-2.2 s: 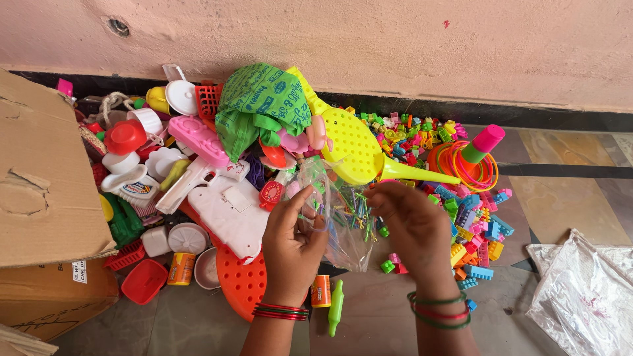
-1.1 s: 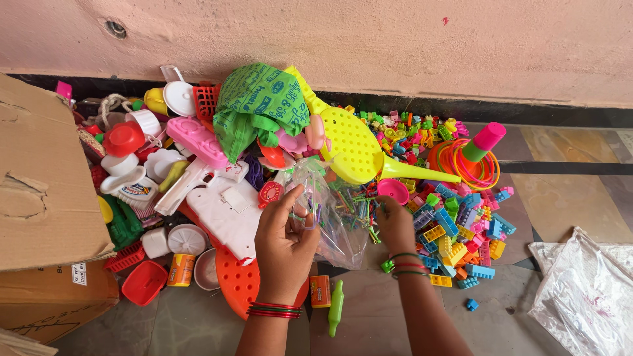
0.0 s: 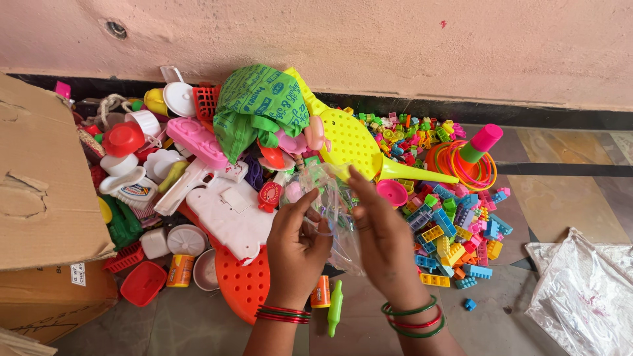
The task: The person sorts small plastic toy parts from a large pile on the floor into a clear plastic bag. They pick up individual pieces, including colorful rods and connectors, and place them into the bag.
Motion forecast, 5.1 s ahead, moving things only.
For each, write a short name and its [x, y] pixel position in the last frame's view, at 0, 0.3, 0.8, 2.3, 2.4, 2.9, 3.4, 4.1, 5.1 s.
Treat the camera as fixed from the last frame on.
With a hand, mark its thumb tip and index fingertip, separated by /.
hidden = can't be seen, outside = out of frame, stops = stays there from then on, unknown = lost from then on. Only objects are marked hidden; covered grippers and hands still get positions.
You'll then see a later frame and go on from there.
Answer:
clear plastic bag: [329, 216] [332, 217] [333, 218] [334, 220] [337, 220] [333, 218] [333, 217] [314, 213] [315, 211]
yellow plastic rods: hidden hidden hidden [384, 190] [355, 207] [352, 208] hidden hidden hidden
left hand: [326, 221]/[317, 190] [320, 223]/[311, 191] [321, 221]/[312, 191] [330, 225]/[323, 193] [335, 225]/[328, 196] [327, 224]/[319, 191] [325, 221]/[316, 190] [296, 213]/[283, 183] [300, 215]/[288, 186]
right hand: [359, 209]/[356, 180] [386, 187]/[390, 178] [367, 223]/[365, 217] [391, 201]/[396, 187] [367, 214]/[371, 198] [347, 215]/[342, 201] [350, 218]/[355, 197] [336, 235]/[331, 216] [356, 242]/[347, 223]

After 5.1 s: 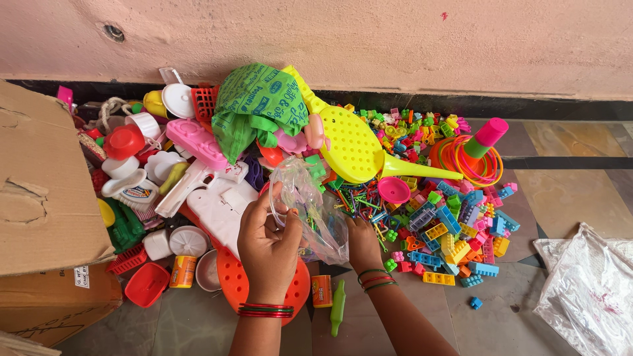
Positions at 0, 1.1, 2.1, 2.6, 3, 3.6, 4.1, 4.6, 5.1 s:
clear plastic bag: [311, 211] [321, 211] [321, 215] [322, 216] [324, 215] [325, 218] stops
dark green plastic rod: hidden hidden hidden [375, 170] [327, 203] hidden hidden hidden hidden
left hand: [295, 215]/[282, 185] [320, 222]/[307, 190] [309, 220]/[296, 189] [311, 220]/[299, 190] stops
right hand: [357, 240]/[348, 221] [346, 223]/[347, 213] [357, 230]/[355, 226] [379, 187]/[383, 186] [341, 219]/[346, 203] [362, 219]/[367, 218] [358, 218]/[364, 213] [337, 220]/[346, 216] [378, 212]/[388, 211]

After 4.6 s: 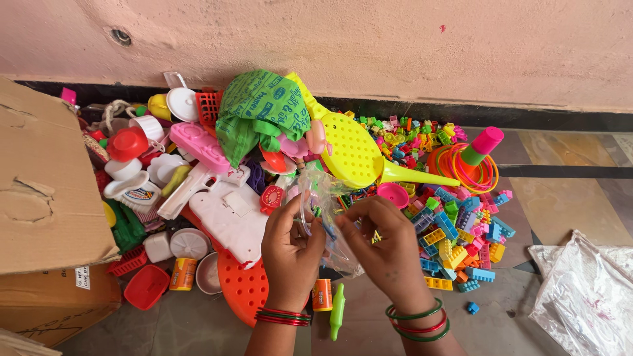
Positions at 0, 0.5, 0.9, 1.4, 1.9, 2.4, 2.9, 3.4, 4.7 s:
clear plastic bag: [327, 218] [325, 222] [324, 220] [324, 220] [322, 220] [326, 220] [321, 228] [336, 233] [349, 230]
bunch of blue, white and yellow rods: hidden hidden hidden hidden [358, 188] [341, 205] [343, 216] [360, 237] [355, 235]
left hand: [318, 223]/[308, 193] [316, 223]/[305, 193] [314, 223]/[304, 191] [314, 222]/[302, 190] [315, 223]/[304, 191] [316, 214]/[308, 194] [300, 222]/[281, 201] [365, 254]/[360, 227] [348, 250]/[349, 236]
right hand: [341, 222]/[350, 218] [379, 215]/[389, 215] [366, 239]/[378, 237] [363, 219]/[365, 220] [378, 203]/[369, 202] [362, 215]/[353, 208] [360, 233]/[359, 218] [380, 252]/[373, 235] [381, 248]/[371, 231]

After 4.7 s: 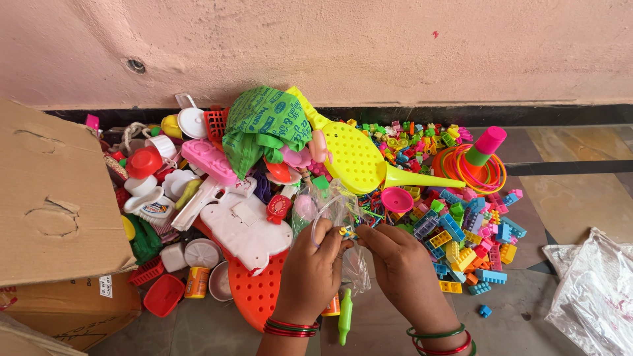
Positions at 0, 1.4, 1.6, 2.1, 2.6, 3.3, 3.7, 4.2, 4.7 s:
clear plastic bag: [341, 229] [343, 233] [350, 244] [337, 260] [340, 244] [348, 237] [347, 245] [345, 235] [356, 237]
bunch of blue, white and yellow rods: [347, 233] [351, 232] [353, 234] [330, 228] [322, 220] [327, 222] [331, 226] [287, 214] [321, 247]
left hand: [341, 249]/[341, 235] [349, 247]/[346, 235] [347, 254]/[348, 235] [327, 234]/[334, 233] [324, 226]/[330, 220] [326, 231]/[334, 222] [330, 232]/[337, 224] [295, 224]/[299, 213] [320, 252]/[319, 239]
right hand: [372, 245]/[361, 229] [360, 239]/[360, 233] [380, 242]/[366, 227] [374, 243]/[366, 235] [376, 263]/[353, 246] [384, 250]/[377, 233] [354, 266]/[350, 239] [400, 254]/[380, 238] [416, 241]/[410, 197]

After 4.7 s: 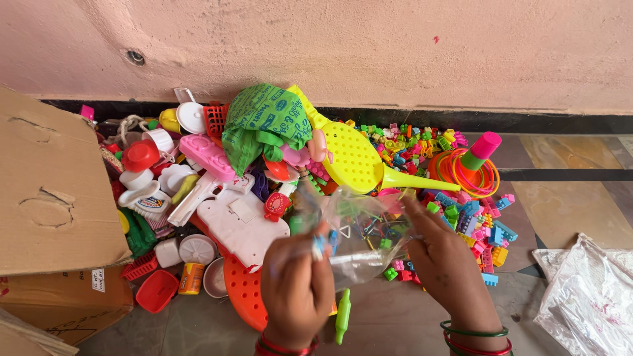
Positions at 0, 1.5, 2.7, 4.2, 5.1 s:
clear plastic bag: [356, 235] [331, 229] [321, 225] [321, 216] [324, 217]
bunch of blue, white and yellow rods: [322, 244] [334, 227] hidden hidden hidden
left hand: [321, 250]/[321, 236] [332, 233]/[334, 218] [291, 235]/[280, 196] [306, 239]/[277, 185] [308, 239]/[280, 185]
right hand: [414, 240]/[408, 197] [356, 244]/[361, 224] [396, 214]/[400, 212] [388, 203]/[394, 190] [385, 219]/[386, 216]

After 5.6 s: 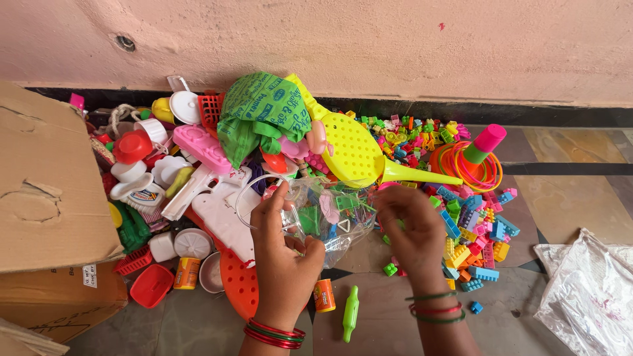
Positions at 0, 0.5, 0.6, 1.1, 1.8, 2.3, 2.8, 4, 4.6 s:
right hand: [379, 209]/[382, 195] [349, 248]/[352, 222] [348, 253]/[351, 224] [364, 238]/[364, 230] [359, 223]/[363, 205] [368, 223]/[372, 212] [364, 239]/[368, 238] [375, 218]/[373, 207] [369, 234]/[374, 234]

